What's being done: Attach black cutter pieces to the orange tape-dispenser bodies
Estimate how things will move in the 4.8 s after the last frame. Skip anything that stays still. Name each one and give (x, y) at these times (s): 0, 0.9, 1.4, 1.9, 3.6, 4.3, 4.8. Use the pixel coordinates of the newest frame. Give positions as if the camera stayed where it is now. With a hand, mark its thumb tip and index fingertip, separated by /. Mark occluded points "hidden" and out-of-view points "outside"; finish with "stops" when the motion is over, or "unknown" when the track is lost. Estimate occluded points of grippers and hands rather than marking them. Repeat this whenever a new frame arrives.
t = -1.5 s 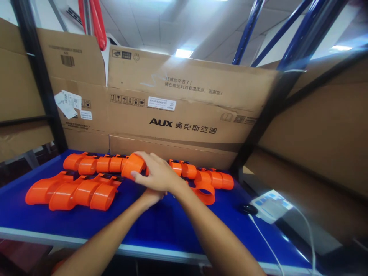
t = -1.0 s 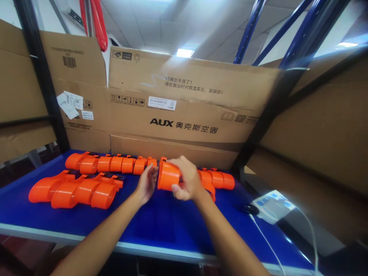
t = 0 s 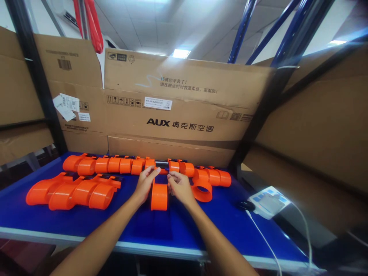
right hand: (167, 174)/(166, 177) (169, 176)/(171, 183) (165, 179)/(164, 176) (177, 189)/(175, 191) (156, 211)/(154, 198) (161, 201)/(156, 196) (165, 188)/(163, 185)

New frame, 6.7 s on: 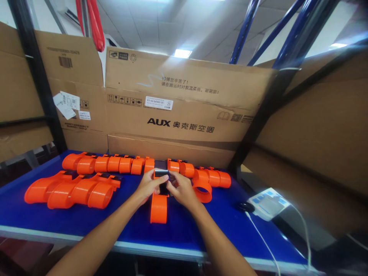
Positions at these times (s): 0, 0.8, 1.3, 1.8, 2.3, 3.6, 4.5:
orange tape-dispenser body: (159, 204) (160, 202) (158, 202) (157, 202) (157, 205) (153, 198) (155, 199)
left hand: (167, 175)/(164, 173) (166, 174)/(163, 174) (165, 173)/(163, 173) (165, 174)/(164, 173) (164, 172)/(164, 175) (158, 166)/(157, 169) (159, 168)/(158, 169)
right hand: (169, 180)/(166, 171) (170, 182)/(167, 168) (168, 183)/(166, 169) (168, 183)/(166, 170) (168, 182)/(165, 174) (174, 174)/(173, 180) (175, 178)/(170, 174)

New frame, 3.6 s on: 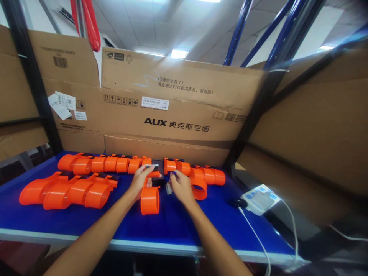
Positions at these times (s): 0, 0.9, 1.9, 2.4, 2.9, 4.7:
orange tape-dispenser body: (150, 197) (151, 197) (143, 193) (146, 196) (150, 204) (139, 187)
black cutter piece: (155, 168) (155, 169) (157, 180) (157, 183) hidden (156, 183)
left hand: (155, 166)/(154, 168) (156, 168)/(155, 169) (144, 160)/(151, 169) (147, 163)/(153, 170) (157, 169)/(157, 173) (145, 162)/(146, 161)
right hand: (171, 173)/(169, 179) (172, 177)/(167, 173) (163, 184)/(161, 179) (164, 187)/(161, 182) (164, 176)/(162, 174) (163, 180)/(162, 180)

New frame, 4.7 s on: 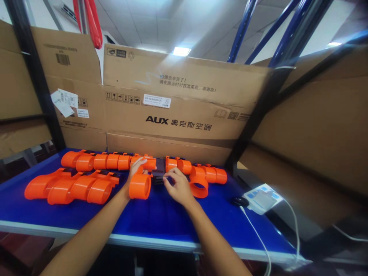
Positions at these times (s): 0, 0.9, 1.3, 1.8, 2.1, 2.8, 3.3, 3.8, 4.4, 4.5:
orange tape-dispenser body: (140, 184) (147, 187) (152, 185) (127, 196) (125, 199) (120, 196) stops
orange tape-dispenser body: (101, 190) (101, 190) (101, 190) (102, 190) (103, 190) (104, 191) (129, 153) (169, 181) (158, 188) (158, 189)
black cutter piece: hidden hidden hidden hidden hidden hidden (140, 143) (174, 161) (159, 162) (160, 162)
left hand: (147, 159)/(148, 159) (152, 162)/(151, 160) (156, 186)/(153, 160) (122, 207)/(137, 187) (121, 211)/(135, 192) (105, 217)/(126, 179) (136, 169)/(149, 155) (183, 187)/(184, 168) (157, 164)/(157, 166) (158, 165)/(157, 166)
right hand: (165, 177)/(164, 178) (154, 203)/(155, 172) (153, 203)/(155, 175) (158, 197)/(157, 173) (159, 194)/(154, 180) (160, 191)/(155, 183) (163, 179)/(159, 175) (171, 166)/(171, 161) (165, 172)/(166, 166) (165, 172)/(166, 169)

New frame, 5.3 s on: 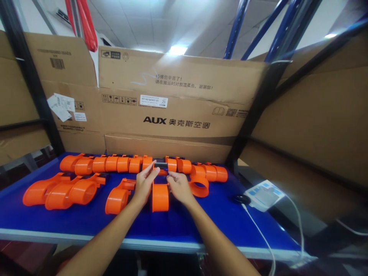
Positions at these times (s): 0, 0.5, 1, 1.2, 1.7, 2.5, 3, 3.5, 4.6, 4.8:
orange tape-dispenser body: (160, 193) (155, 189) (153, 189) (152, 189) (154, 194) (163, 202) (161, 199) (163, 200) (156, 204) (158, 204)
right hand: (168, 177)/(168, 182) (164, 180)/(162, 177) (163, 192)/(160, 191) (164, 198)/(159, 192) (168, 177)/(165, 174) (169, 177)/(167, 170) (168, 177)/(165, 167) (169, 181)/(165, 168) (174, 174)/(171, 178) (174, 173)/(174, 180)

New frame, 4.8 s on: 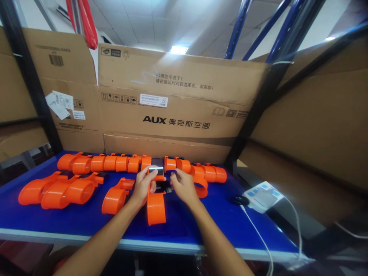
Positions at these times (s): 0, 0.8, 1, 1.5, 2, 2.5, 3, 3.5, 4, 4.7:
black cutter piece: (159, 171) (159, 172) (159, 172) (160, 175) (160, 172) (159, 185) hidden hidden hidden hidden
right hand: (172, 173)/(173, 180) (170, 180)/(168, 177) (171, 179)/(167, 178) (164, 178)/(161, 169) (166, 176)/(162, 168) (162, 180)/(159, 175) (161, 181)/(160, 179) (168, 171)/(164, 171) (165, 173)/(166, 175) (172, 169)/(172, 172)

